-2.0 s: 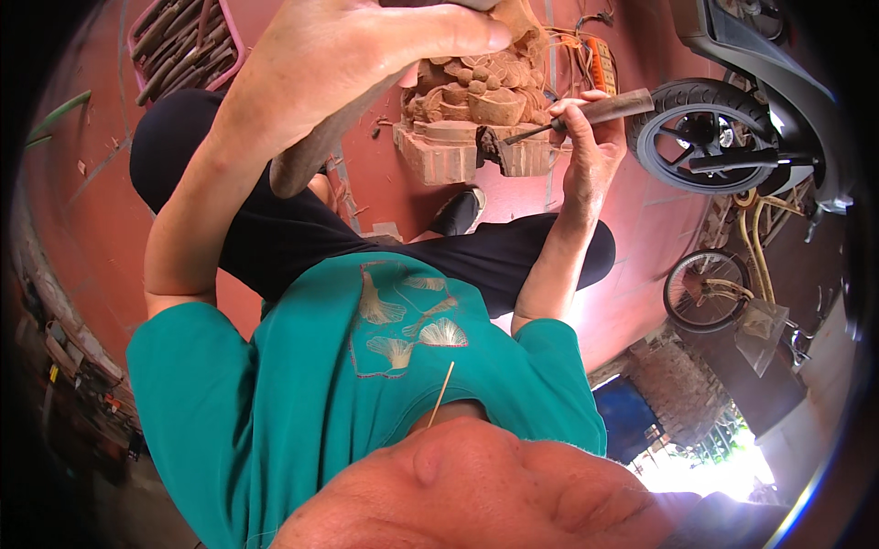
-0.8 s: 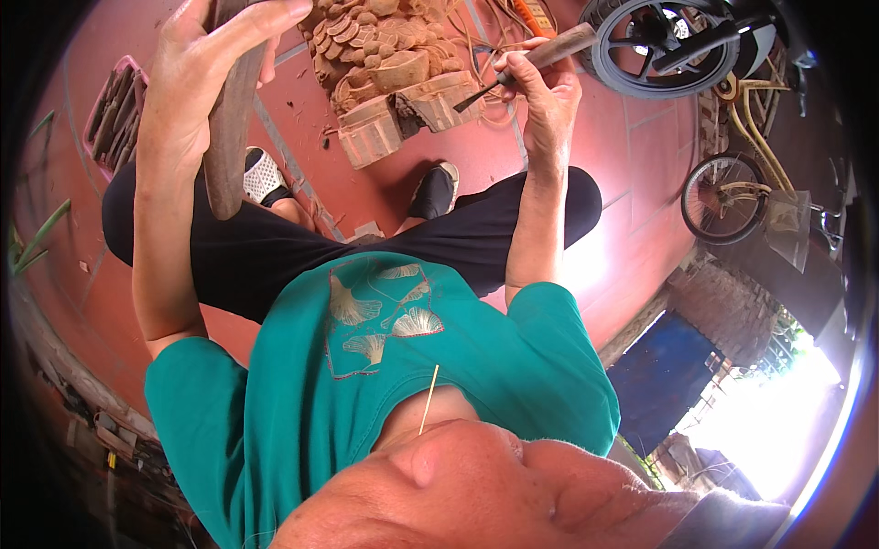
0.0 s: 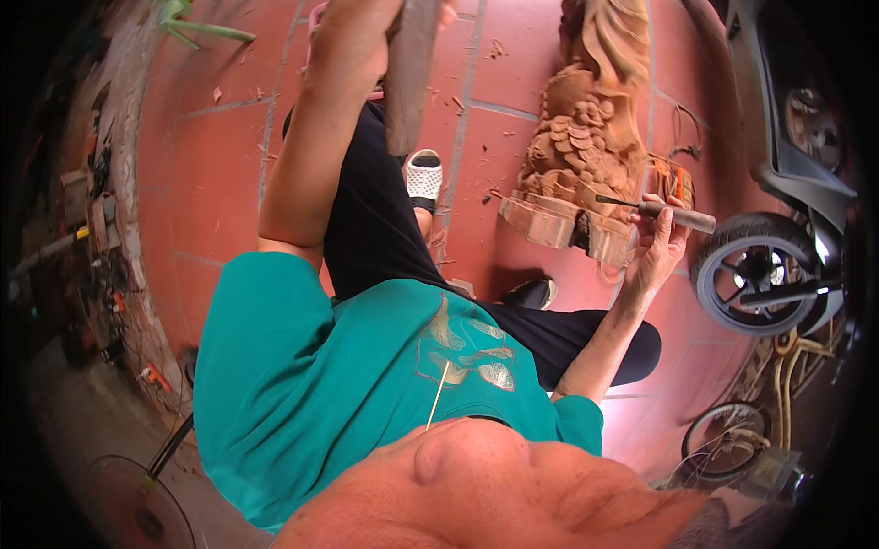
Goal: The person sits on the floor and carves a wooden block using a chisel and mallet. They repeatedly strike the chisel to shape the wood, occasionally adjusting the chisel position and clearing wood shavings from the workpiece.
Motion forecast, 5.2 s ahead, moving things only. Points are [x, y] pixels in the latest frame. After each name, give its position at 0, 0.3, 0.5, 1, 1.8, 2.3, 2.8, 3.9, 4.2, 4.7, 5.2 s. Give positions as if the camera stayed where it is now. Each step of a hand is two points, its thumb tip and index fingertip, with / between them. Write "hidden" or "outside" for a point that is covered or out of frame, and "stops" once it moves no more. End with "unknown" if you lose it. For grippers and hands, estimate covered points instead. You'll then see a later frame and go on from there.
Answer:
long flat wooden mallet: [412, 48] [293, 57] [265, 57] [250, 68] [247, 53] [254, 53] [258, 53] [412, 11] [494, 45] [590, 103] [590, 108]
narrow chisel with wooden handle: [657, 211] [603, 163] [554, 126] [438, 69] hidden hidden hidden hidden hidden hidden hidden
wide flat chisel with wooden handle: hidden hidden hidden hidden hidden hidden hidden [683, 231] [674, 254] [675, 261] [685, 222]
left hand: outside outside outside [234, 4]/outside [242, 6]/outside [250, 5]/outside [258, 0]/outside outside [552, 32]/[546, 11] [635, 111]/[627, 92] [634, 128]/[631, 102]
right hand: [664, 208]/[668, 195] [609, 157]/[611, 142] [552, 121]/[551, 109] [428, 73]/[430, 60] [355, 80]/[346, 62] [356, 104]/[352, 90] [342, 105]/[338, 100] [684, 219]/[692, 211] [678, 245]/[685, 239] [675, 249]/[684, 250] [669, 219]/[686, 205]

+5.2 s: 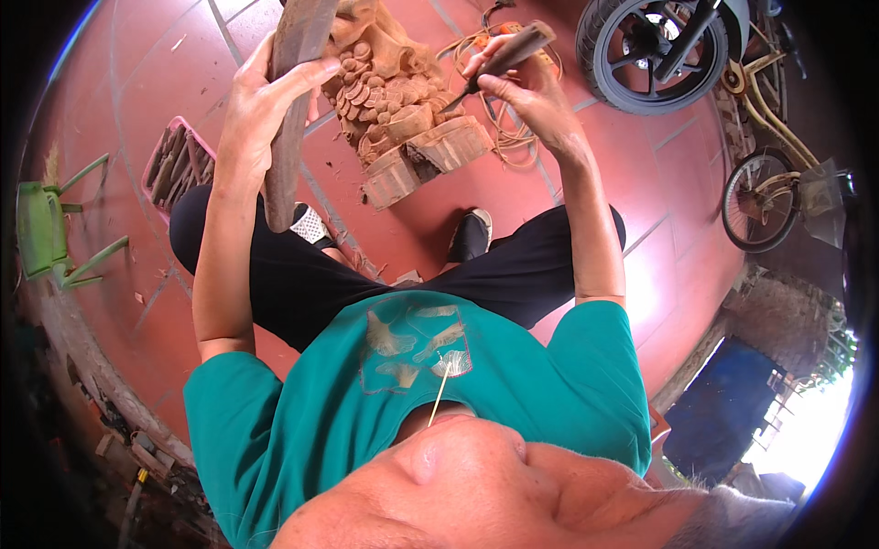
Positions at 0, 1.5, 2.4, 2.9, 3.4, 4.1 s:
long flat wooden mallet: [291, 89] [369, 42] [359, 45] [341, 47] [371, 55] [365, 65]
wide flat chisel with wooden handle: [494, 67] [462, 75] [457, 76] [468, 73] [450, 82] [453, 87]
left hand: [334, 61]/[323, 44] [392, 71]/[380, 4] [367, 83]/[357, 10] [352, 90]/[342, 16] [385, 102]/[370, 23] [371, 102]/[371, 29]
right hand: [478, 80]/[480, 54] [445, 93]/[443, 74] [439, 93]/[444, 74] [451, 82]/[455, 61] [433, 98]/[436, 78] [445, 89]/[449, 72]

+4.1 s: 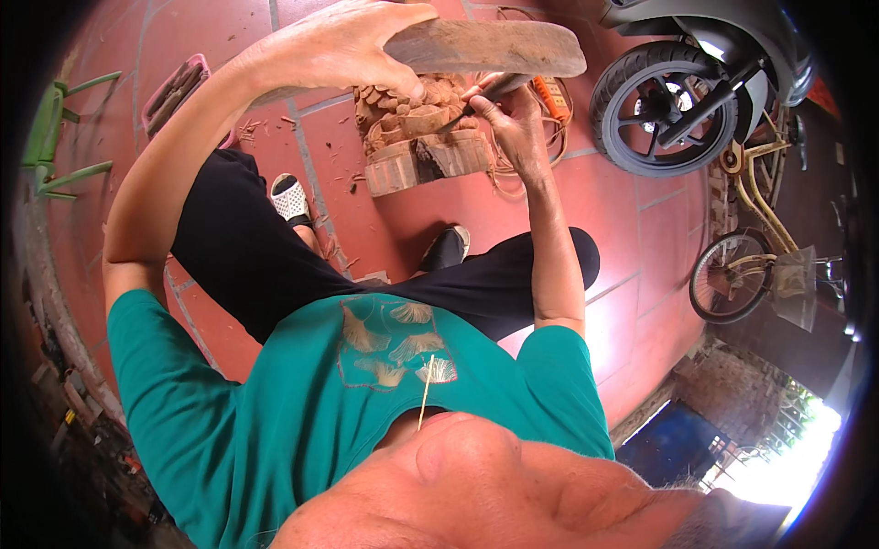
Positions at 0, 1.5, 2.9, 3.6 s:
long flat wooden mallet: [412, 49] [380, 41] [401, 70] [364, 46]
wide flat chisel with wooden handle: [478, 99] [440, 104] [443, 104] [419, 103]
left hand: [408, 85]/[428, 20] [391, 82]/outside [406, 112]/[397, 57] [362, 94]/[369, 18]
right hand: [470, 99]/[478, 84] [423, 120]/[434, 102] [430, 117]/[436, 102] [405, 120]/[423, 103]

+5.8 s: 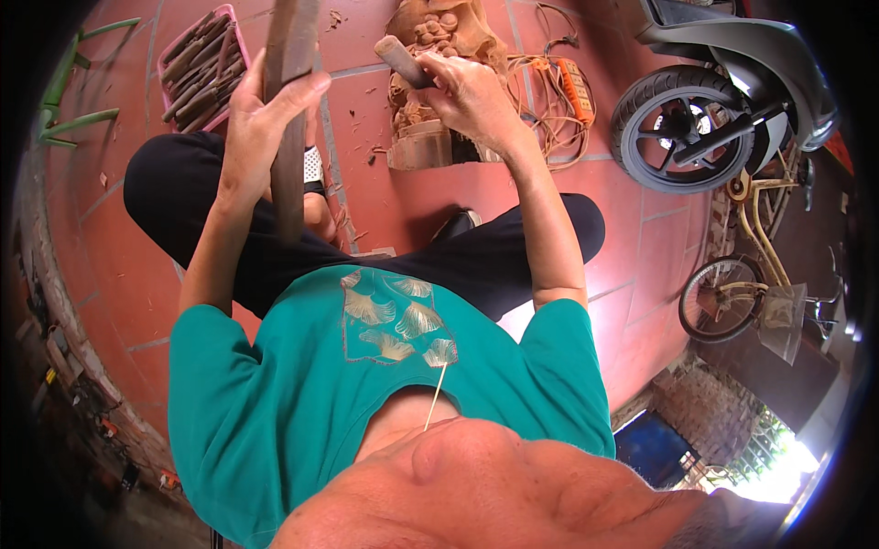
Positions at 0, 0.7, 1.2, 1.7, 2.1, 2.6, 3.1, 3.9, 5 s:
long flat wooden mallet: [288, 75] [329, 85] [299, 81] [340, 91] [348, 92] [310, 83] [299, 81] [296, 85] [303, 91]
wide flat chisel with wooden handle: [416, 77] [449, 58] [427, 70] [426, 77] [443, 70] [422, 72] [406, 74] [394, 71] [416, 46]
left hand: [326, 82]/[323, 55] [359, 103]/[349, 78] [336, 88]/[328, 67] [362, 125]/[353, 87] [366, 127]/[354, 87] [347, 98]/[336, 66] [345, 100]/[329, 66] [334, 89]/[325, 62] [334, 91]/[327, 75]
right hand: [411, 94]/[415, 66] [429, 76]/[443, 57] [422, 88]/[426, 69] [425, 95]/[421, 72] [432, 86]/[437, 70] [413, 90]/[422, 73] [402, 94]/[407, 72] [392, 90]/[398, 71] [405, 59]/[413, 41]

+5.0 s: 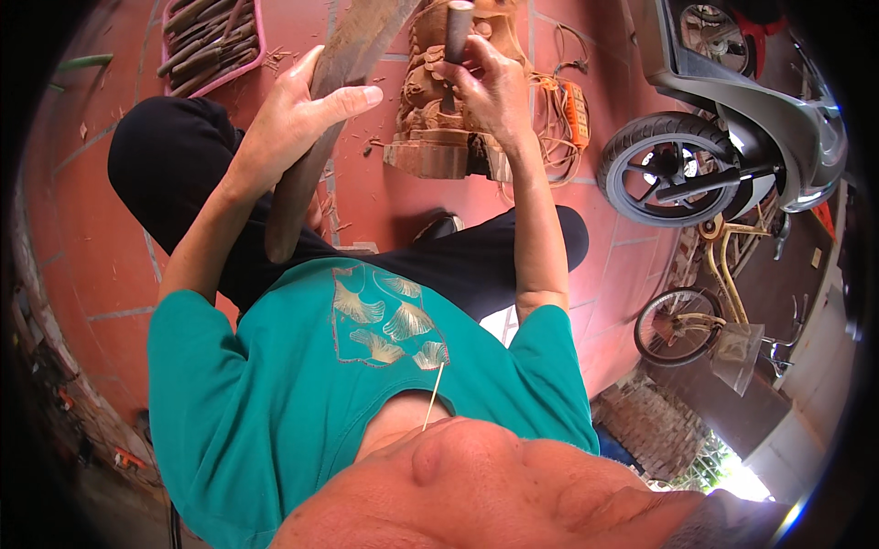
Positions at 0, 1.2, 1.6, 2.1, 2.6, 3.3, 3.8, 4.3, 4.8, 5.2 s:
long flat wooden mallet: [336, 80] [343, 81] [343, 78] [358, 80] [343, 78] [370, 82] [385, 86] [389, 84] [417, 76] [422, 63]
wide flat chisel with wooden handle: [453, 55] [425, 55] [450, 56] [447, 61] [500, 55] [504, 94] [487, 95] [485, 97] stops
left hand: [375, 89]/[363, 67] [371, 102]/[360, 79] [376, 92]/[364, 67] [385, 105]/[373, 69] [380, 102]/[368, 70] [398, 113]/[386, 68] [410, 131]/[394, 83] [416, 127]/[405, 77] [425, 102]/[440, 40] [432, 103]/[436, 40]
right hand: [438, 66]/[451, 48] [414, 66]/[429, 53] [440, 65]/[449, 52] [436, 72]/[444, 58] [484, 66]/[488, 57] [484, 105]/[488, 85] [468, 109]/[474, 88] [467, 110]/[475, 91] [464, 106]/[470, 87] [466, 107]/[479, 94]

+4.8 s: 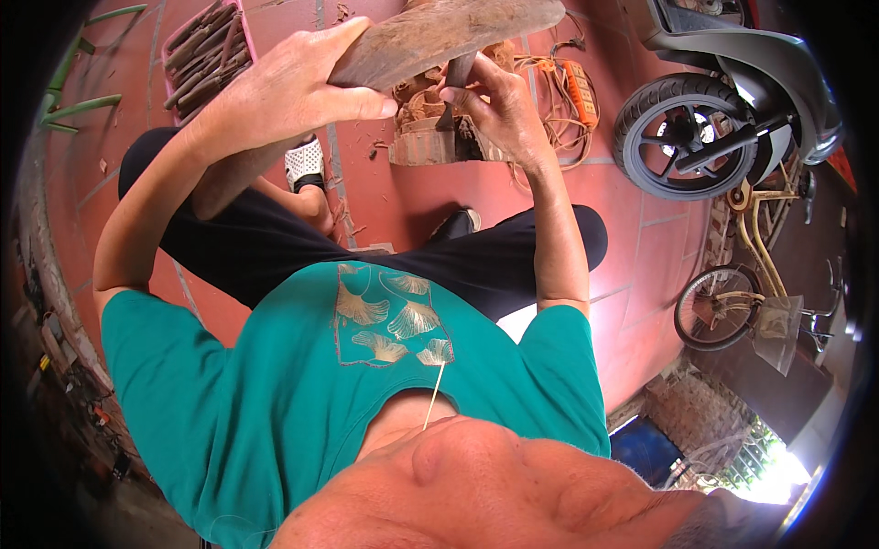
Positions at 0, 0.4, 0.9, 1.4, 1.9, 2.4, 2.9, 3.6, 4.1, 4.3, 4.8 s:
long flat wooden mallet: [371, 66] [372, 54] [326, 43] [302, 44] [304, 49] [298, 52] [283, 56] [299, 63] [292, 64] [287, 61] [284, 91]
wide flat chisel with wooden handle: [455, 80] [456, 84] [440, 77] [441, 77] [430, 77] [426, 77] [421, 72] [404, 74] [404, 75] [399, 75] [386, 80]
left hand: [380, 87]/[388, 30] [385, 86]/[386, 31] [363, 72]/[363, 28] [361, 62]/[359, 25] [353, 68]/[350, 16] [350, 69]/[350, 29] [328, 54]/[326, 20] [320, 68]/[319, 47] [324, 76]/[329, 59] [326, 61]/[331, 43] [304, 85]/[313, 64]
right hand: [442, 92]/[445, 73] [443, 92]/[455, 78] [431, 92]/[433, 74] [435, 93]/[431, 72] [425, 92]/[425, 78] [416, 93]/[422, 73] [411, 84]/[415, 66] [395, 86]/[403, 68] [398, 90]/[405, 70] [390, 90]/[396, 70] [382, 94]/[382, 72]

